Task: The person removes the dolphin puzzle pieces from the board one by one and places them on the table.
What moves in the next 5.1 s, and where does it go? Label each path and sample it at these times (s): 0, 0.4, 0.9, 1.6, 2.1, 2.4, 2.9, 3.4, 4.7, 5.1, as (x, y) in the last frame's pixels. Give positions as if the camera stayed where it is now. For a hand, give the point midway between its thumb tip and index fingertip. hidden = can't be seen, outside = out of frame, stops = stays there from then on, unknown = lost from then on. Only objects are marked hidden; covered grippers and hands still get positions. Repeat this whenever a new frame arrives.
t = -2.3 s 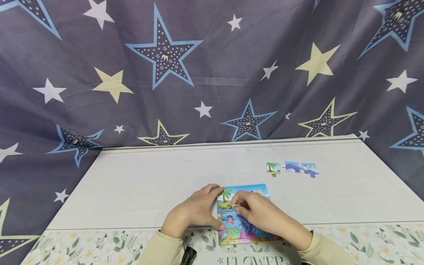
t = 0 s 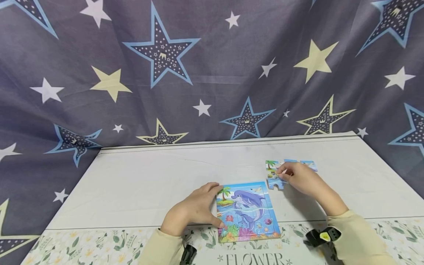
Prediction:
right hand: (273, 175) (273, 176) (272, 176) (261, 178) (247, 188) (240, 197) (237, 203) (238, 205) (240, 198) (240, 198)

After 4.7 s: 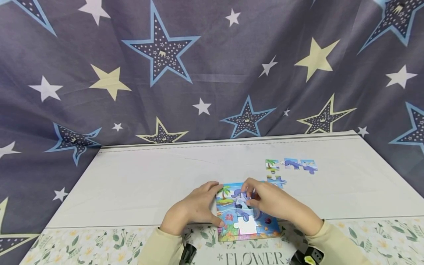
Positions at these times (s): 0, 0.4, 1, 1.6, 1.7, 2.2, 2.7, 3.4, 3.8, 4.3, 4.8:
puzzle piece with dolphin bellies: (244, 207) (245, 207) (244, 206) (244, 205) (245, 204) (261, 193) (277, 184) (289, 178) (293, 179) stops
right hand: (240, 198) (239, 197) (239, 204) (240, 204) (242, 204) (256, 192) (269, 180) (281, 172) (286, 173) stops

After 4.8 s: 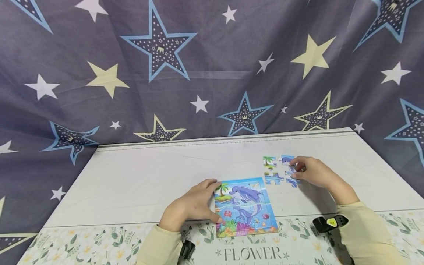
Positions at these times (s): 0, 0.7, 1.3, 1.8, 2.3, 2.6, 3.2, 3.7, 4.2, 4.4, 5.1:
right hand: (286, 170) (276, 166) (262, 175) (255, 186) (250, 197) (249, 200) stops

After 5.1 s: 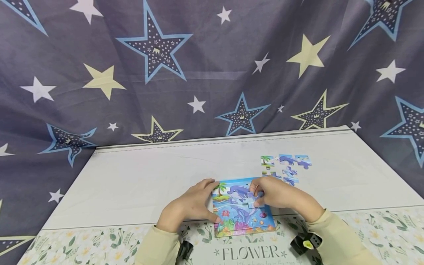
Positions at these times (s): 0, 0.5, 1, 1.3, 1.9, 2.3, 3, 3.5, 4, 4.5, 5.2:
puzzle piece with dolphin tail and blue water: (252, 200) (256, 197) (265, 188) (275, 181) (297, 174) (306, 174) (308, 175) stops
right hand: (248, 200) (249, 196) (258, 184) (268, 178) (287, 169) (297, 169) (301, 172) (301, 170) (285, 168) (263, 176) (238, 195)

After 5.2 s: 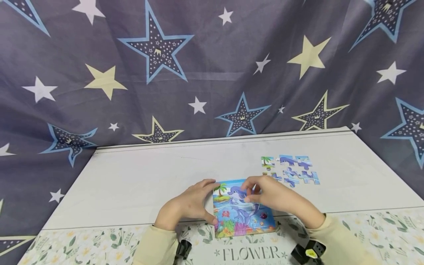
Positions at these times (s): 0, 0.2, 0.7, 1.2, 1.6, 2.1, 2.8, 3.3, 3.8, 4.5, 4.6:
puzzle piece with red crab and green seaweed: (225, 223) (225, 223) (225, 223) (225, 224) (225, 223) (226, 222) (226, 220) (232, 217) (245, 209) (262, 199) (264, 197)
right hand: (239, 195) (230, 203) (222, 215) (221, 219) (221, 219) (222, 213) (222, 210) (229, 205) (241, 197) (257, 189) (260, 187)

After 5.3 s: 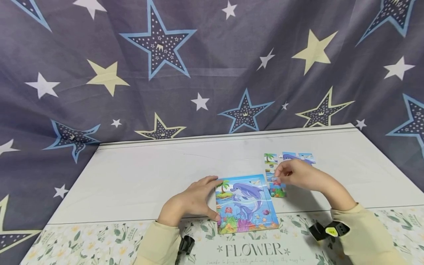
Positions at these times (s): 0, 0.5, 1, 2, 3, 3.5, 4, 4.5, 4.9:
right hand: (271, 179) (271, 180) (270, 181) (262, 179) (243, 198) (237, 209) (238, 217) stops

